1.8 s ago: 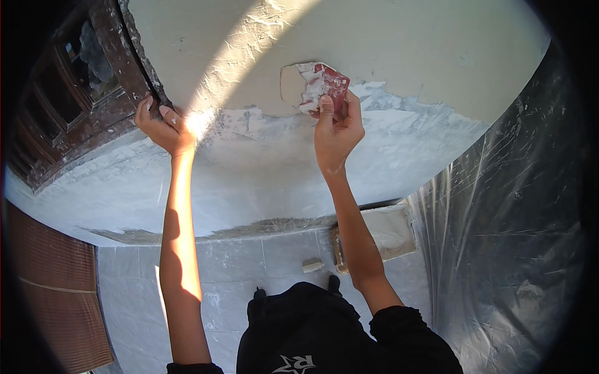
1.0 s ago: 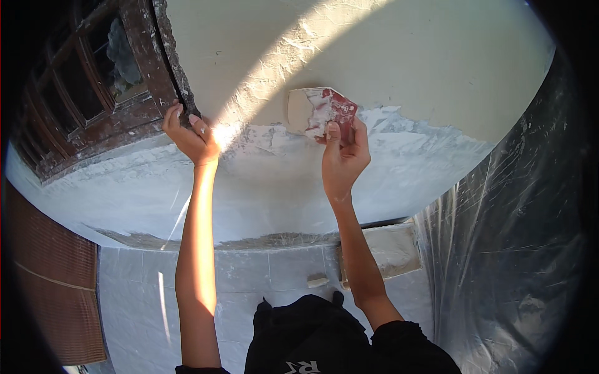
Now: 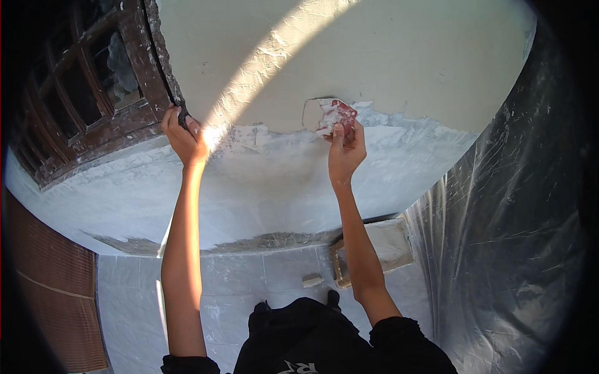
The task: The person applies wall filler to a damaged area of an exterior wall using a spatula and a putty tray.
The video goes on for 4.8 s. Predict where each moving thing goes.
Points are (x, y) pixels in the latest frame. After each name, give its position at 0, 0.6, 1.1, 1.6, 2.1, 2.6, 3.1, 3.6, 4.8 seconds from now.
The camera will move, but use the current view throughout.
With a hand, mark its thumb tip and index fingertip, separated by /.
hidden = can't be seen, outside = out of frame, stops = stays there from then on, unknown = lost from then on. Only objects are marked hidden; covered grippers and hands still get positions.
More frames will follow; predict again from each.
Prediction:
red putty spatula: (330, 118) (406, 181) (446, 270) (430, 266) (401, 258) (393, 258) (395, 263) (396, 262) (405, 197)
left hand: (188, 118)/(174, 107) (265, 191)/(261, 173) (335, 274)/(333, 262) (360, 289)/(355, 280) (361, 289)/(351, 282) (368, 281)/(348, 273) (371, 279)/(346, 273) (371, 278)/(347, 273) (356, 238)/(347, 228)
right hand: (338, 125)/(343, 117) (414, 193)/(420, 187) (450, 278)/(451, 271) (435, 270)/(435, 267) (405, 258)/(405, 253) (398, 258)/(395, 254) (401, 260)/(397, 257) (399, 259)/(396, 257) (415, 193)/(407, 192)

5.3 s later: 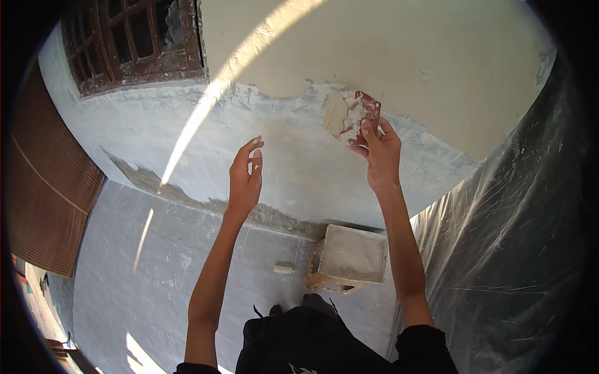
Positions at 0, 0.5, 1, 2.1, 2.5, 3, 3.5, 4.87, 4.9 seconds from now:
red putty spatula: (353, 117) (307, 93) (310, 98) (315, 98) (313, 112) (314, 97) (351, 93) stops
left hand: (260, 151)/(261, 137) (241, 116)/(236, 104) (239, 94)/(229, 80) (249, 88)/(236, 73) (249, 87)/(237, 73) unknown
right hand: (364, 121)/(360, 118) (320, 108)/(309, 94) (310, 116)/(304, 106) (315, 117)/(307, 106) (315, 130)/(305, 118) (326, 105)/(330, 99) (351, 101)/(356, 96) (348, 104)/(350, 102) (350, 104)/(352, 102)

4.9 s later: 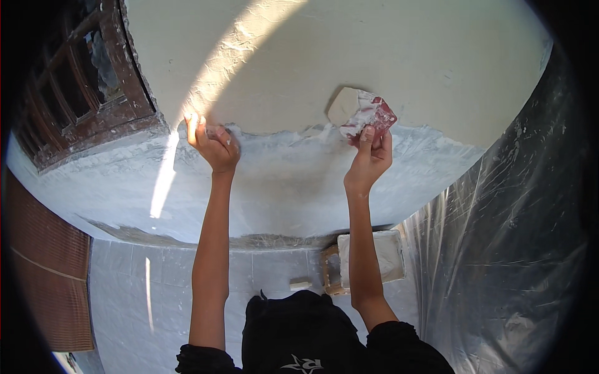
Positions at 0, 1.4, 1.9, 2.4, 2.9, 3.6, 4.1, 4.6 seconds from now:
red putty spatula: (361, 114) (373, 122) (342, 127) (335, 114) (366, 105) (380, 112) (355, 118) (334, 110)
right hand: (366, 125)/(366, 120) (374, 134)/(374, 131) (348, 138)/(350, 130) (351, 125)/(352, 120) (366, 117)/(368, 110) (381, 123)/(380, 118) (360, 133)/(364, 126) (349, 122)/(354, 113)

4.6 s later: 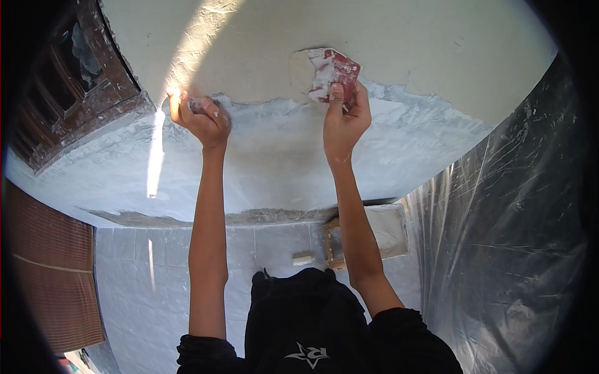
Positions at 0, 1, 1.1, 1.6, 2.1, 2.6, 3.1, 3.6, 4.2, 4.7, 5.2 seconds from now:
red putty spatula: (326, 76) (369, 91) (322, 92) (323, 93) (360, 83) (388, 103) (433, 182) (435, 208) (393, 245) (387, 250) (386, 252)
left hand: (205, 102)/(182, 93) (202, 104)/(176, 98) (207, 102)/(182, 96) (207, 105)/(179, 99) (197, 105)/(170, 101) (210, 111)/(195, 98) (290, 187)/(280, 165) (360, 237)/(353, 224) (354, 272)/(339, 264) (360, 265)/(333, 257) (360, 264)/(333, 257)
right hand: (343, 88)/(348, 79) (371, 103)/(372, 98) (340, 102)/(345, 94) (335, 104)/(337, 98) (367, 97)/(367, 93) (392, 115)/(393, 110) (444, 195)/(442, 188) (441, 213)/(440, 208) (399, 244)/(398, 239) (393, 248)/(391, 245) (392, 248)/(390, 246)

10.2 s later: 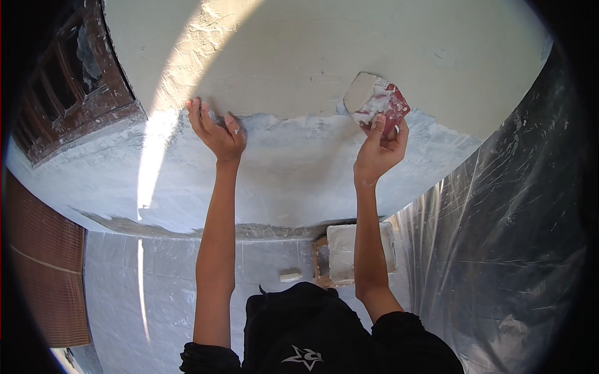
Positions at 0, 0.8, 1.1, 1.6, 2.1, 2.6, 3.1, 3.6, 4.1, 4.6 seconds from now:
red putty spatula: (376, 103) (367, 97) (366, 97) (352, 93) (379, 85) (359, 77) (362, 82) (384, 111) (374, 106) (342, 99)
right hand: (380, 115)/(392, 109) (370, 110)/(381, 103) (368, 108)/(378, 102) (360, 108)/(371, 100) (382, 97)/(392, 90) (368, 87)/(379, 78) (373, 95)/(382, 87) (388, 124)/(398, 120) (378, 120)/(387, 113) (352, 112)/(359, 101)

